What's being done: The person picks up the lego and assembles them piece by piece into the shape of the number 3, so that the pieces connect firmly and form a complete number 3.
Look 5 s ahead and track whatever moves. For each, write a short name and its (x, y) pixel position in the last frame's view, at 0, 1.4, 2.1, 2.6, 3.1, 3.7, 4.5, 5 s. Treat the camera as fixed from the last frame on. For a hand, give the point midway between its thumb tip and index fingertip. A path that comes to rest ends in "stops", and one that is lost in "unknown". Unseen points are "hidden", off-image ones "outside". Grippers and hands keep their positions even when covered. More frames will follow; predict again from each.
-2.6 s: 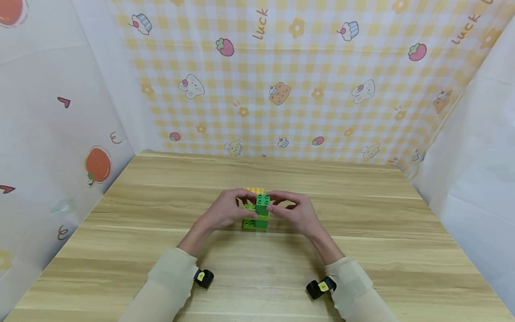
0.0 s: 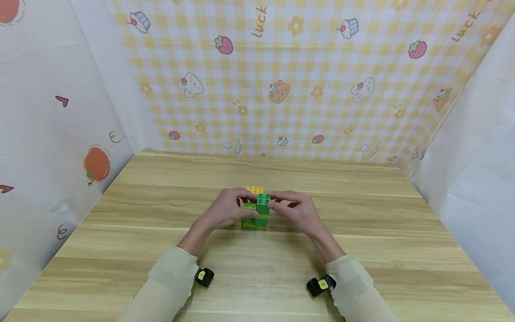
left hand: (256, 210) (256, 210) (247, 199) (240, 193) stops

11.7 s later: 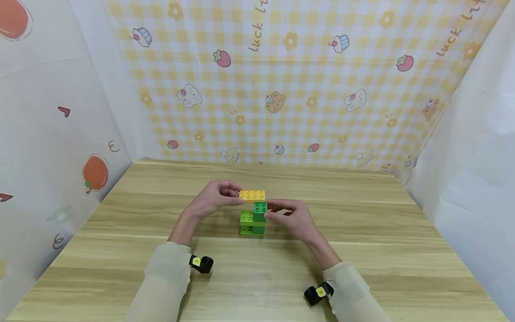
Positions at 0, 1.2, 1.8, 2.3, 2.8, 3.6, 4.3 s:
left hand: (240, 198) (241, 204) (240, 206) stops

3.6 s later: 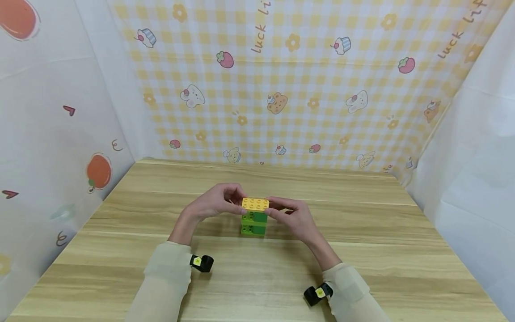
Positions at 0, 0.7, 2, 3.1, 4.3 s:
dark green square lego brick: (261, 216) (261, 216) (263, 205) (264, 200) hidden
yellow lego plate: (255, 204) (256, 204) (257, 194) (259, 191) hidden

